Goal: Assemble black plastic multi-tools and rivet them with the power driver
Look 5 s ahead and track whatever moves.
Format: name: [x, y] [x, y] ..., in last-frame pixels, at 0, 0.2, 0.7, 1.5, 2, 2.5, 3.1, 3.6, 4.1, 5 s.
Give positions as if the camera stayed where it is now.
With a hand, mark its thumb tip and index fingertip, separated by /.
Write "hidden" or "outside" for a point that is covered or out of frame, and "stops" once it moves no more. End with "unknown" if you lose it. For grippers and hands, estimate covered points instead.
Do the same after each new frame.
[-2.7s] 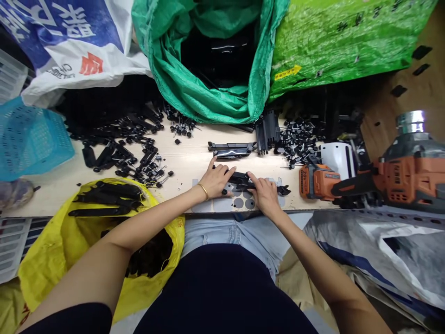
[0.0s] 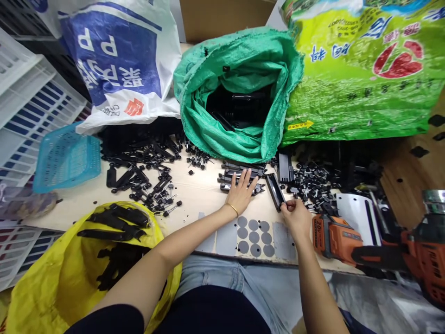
folded black plastic multi-tool: [243, 187] [241, 182] [241, 181] [234, 181] stops
black plastic tool housing: [275, 191] [279, 200] [263, 204] [248, 225] [251, 222] [254, 214] [254, 221] [254, 218] stops
short black plastic link arm: hidden hidden hidden hidden [218, 203] [223, 207] [238, 214] [243, 213] [245, 210] [246, 208]
left hand: [254, 195]/[258, 177] [252, 188]/[255, 169] [244, 185]/[244, 163] [173, 154]/[165, 146] [220, 214]/[223, 206] [227, 204]/[222, 192] [236, 219]/[235, 213] [244, 216]/[245, 208] [246, 212]/[247, 206] [246, 211]/[247, 205]
right hand: [284, 203]/[286, 205] [289, 212]/[291, 214] [262, 211]/[263, 200] [254, 223]/[250, 224] [263, 225]/[269, 220] [250, 211]/[254, 198] [253, 225]/[257, 210] [252, 223]/[252, 207] stops

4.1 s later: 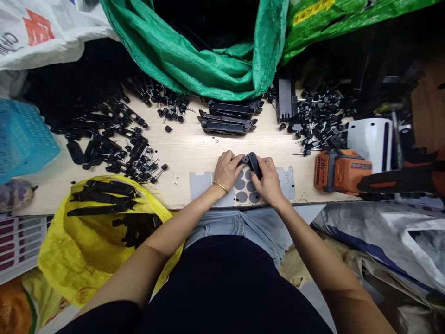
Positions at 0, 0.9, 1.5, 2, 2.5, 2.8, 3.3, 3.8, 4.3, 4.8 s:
black plastic tool housing: [255, 166] [256, 163] [255, 165] [255, 168] [253, 171] [253, 171] [251, 180] [253, 176] [245, 160] [253, 181]
short black plastic link arm: [243, 161] [244, 158] [244, 159] [244, 161] [243, 165] [243, 165] [236, 166] [236, 162] [240, 194] [251, 221]
long black forked plastic arm: hidden hidden hidden hidden hidden hidden hidden [294, 142] [302, 162] [293, 167]
left hand: [243, 162]/[244, 156] [243, 162]/[244, 155] [240, 162]/[241, 157] [244, 162]/[247, 155] [245, 160]/[249, 151] [247, 160]/[251, 152] [238, 162]/[243, 154] [236, 163]/[239, 153] [247, 172]/[244, 166] [255, 193]/[259, 185]
right hand: [253, 172]/[250, 155] [252, 172]/[250, 156] [249, 172]/[247, 157] [251, 174]/[246, 155] [253, 175]/[249, 152] [252, 175]/[249, 152] [376, 59]/[384, 65] [287, 146]/[292, 141] [307, 155]/[287, 165] [305, 157]/[286, 173]

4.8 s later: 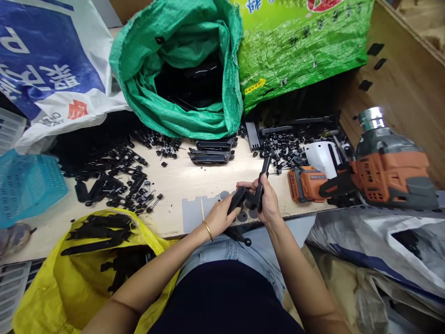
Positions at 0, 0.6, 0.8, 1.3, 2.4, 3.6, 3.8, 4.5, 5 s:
black plastic tool housing: [237, 199] [237, 209] [236, 210] [243, 207] [233, 194] [220, 191] stops
short black plastic link arm: [238, 238] [247, 250] [246, 251] [233, 243] [208, 214] [206, 205] stops
long black forked plastic arm: [262, 182] [258, 181] [254, 180] [265, 189] [258, 190] [255, 194] [255, 194] [248, 194] [253, 192]
black-headed metal pin: hidden hidden hidden hidden hidden hidden [157, 158] [192, 187] [199, 189]
black-headed metal pin: hidden hidden hidden hidden hidden [264, 167] [264, 166] [239, 186] [235, 187]
left hand: [237, 209]/[240, 201] [236, 220]/[237, 208] [235, 222]/[236, 210] [230, 213]/[234, 208] [221, 192]/[226, 186] [163, 153]/[168, 149] [163, 160]/[165, 154] [190, 187]/[196, 185] [197, 190]/[200, 187]
right hand: [263, 173]/[256, 187] [256, 176]/[249, 190] [251, 178]/[245, 191] [265, 181]/[253, 191] [233, 198]/[232, 186] [277, 154]/[275, 151] [264, 167]/[264, 164] [249, 189]/[237, 189] [239, 188]/[235, 188]

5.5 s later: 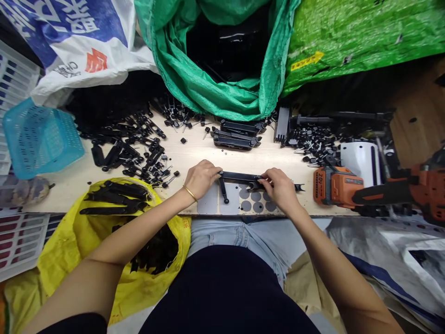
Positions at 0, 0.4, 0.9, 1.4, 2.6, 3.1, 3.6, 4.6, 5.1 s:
black plastic tool housing: [241, 177] [233, 177] [239, 172] [242, 169] [248, 176] [258, 197] [253, 210] [250, 213] [261, 194]
short black plastic link arm: [223, 189] [223, 187] [225, 182] [223, 176] [229, 197] [257, 236] [251, 245] [249, 242] [257, 216]
long black forked plastic arm: [277, 186] [279, 188] [277, 182] [279, 186] [283, 181] [296, 172] [292, 177] [283, 173] [299, 174]
left hand: [219, 173]/[221, 171] [225, 193]/[212, 167] [226, 190]/[215, 168] [223, 187]/[218, 162] [239, 181]/[247, 176] [269, 212]/[261, 210] [270, 190]/[275, 204] [267, 194]/[270, 206] [264, 217]/[269, 181]
right hand: [260, 178]/[260, 180] [240, 183]/[233, 167] [237, 179]/[220, 169] [237, 176]/[222, 163] [279, 201]/[277, 194] [290, 173]/[279, 183] [285, 184]/[271, 192] [280, 181]/[271, 193] [300, 171]/[282, 179]

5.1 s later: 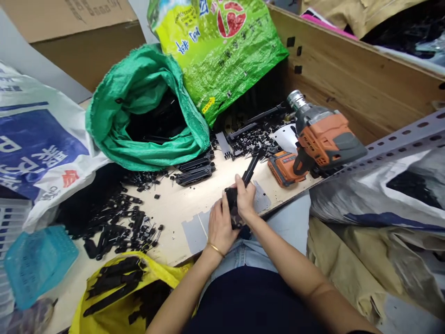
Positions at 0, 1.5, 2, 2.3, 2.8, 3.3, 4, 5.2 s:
black plastic tool housing: [232, 204] [209, 214] [202, 186] [200, 186] stops
long black forked plastic arm: [249, 173] [219, 201] hidden hidden hidden hidden hidden hidden
black plastic tool housing: [224, 145] [224, 145] [220, 137] [235, 158] [227, 199] [229, 199] [224, 195] [224, 196]
short black plastic link arm: hidden hidden hidden hidden hidden hidden [201, 206] [212, 198]
left hand: [240, 223]/[225, 192] [216, 221]/[204, 201] [215, 188]/[208, 171] [214, 183]/[203, 167] [214, 180]/[202, 161] [138, 169]/[129, 167] [204, 208]/[199, 203] [212, 199]/[211, 195]
right hand: [240, 173]/[235, 184] [203, 195]/[194, 195] [221, 143]/[226, 137] [234, 160]/[235, 155] [231, 196]/[230, 196] [229, 204]/[229, 196] [220, 200]/[217, 193] [221, 201]/[215, 193]

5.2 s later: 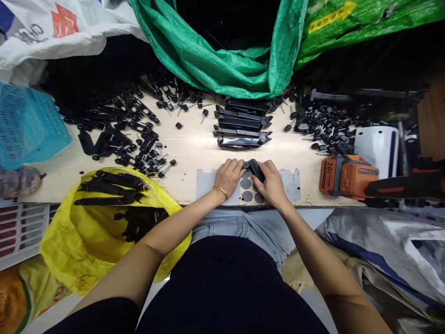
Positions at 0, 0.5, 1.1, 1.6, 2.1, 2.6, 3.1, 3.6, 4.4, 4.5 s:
black plastic tool housing: [257, 171] [258, 170] [260, 167] [261, 182] [263, 187] [252, 170] [252, 173] [263, 185] [272, 199] [271, 199]
short black plastic link arm: [245, 166] [247, 164] [250, 166] [243, 170] [245, 166] [249, 202] [246, 199] [257, 219] [257, 235] [253, 233]
long black forked plastic arm: hidden hidden hidden [341, 96] [350, 86] [280, 158] [285, 174] [303, 164] [304, 173] [303, 176]
left hand: [246, 168]/[243, 162] [248, 165]/[246, 160] [254, 164]/[252, 157] [246, 169]/[247, 162] [256, 180]/[259, 181] [252, 176]/[250, 170] [267, 181]/[257, 169] [262, 193]/[264, 177] [254, 207]/[262, 190] [251, 206]/[262, 191]
right hand: [254, 175]/[251, 163] [255, 175]/[253, 163] [257, 175]/[253, 161] [312, 131]/[311, 121] [354, 95]/[357, 84] [279, 170]/[280, 159] [289, 177]/[291, 162] [292, 163]/[277, 174] [283, 175]/[279, 191] [282, 175]/[277, 190]

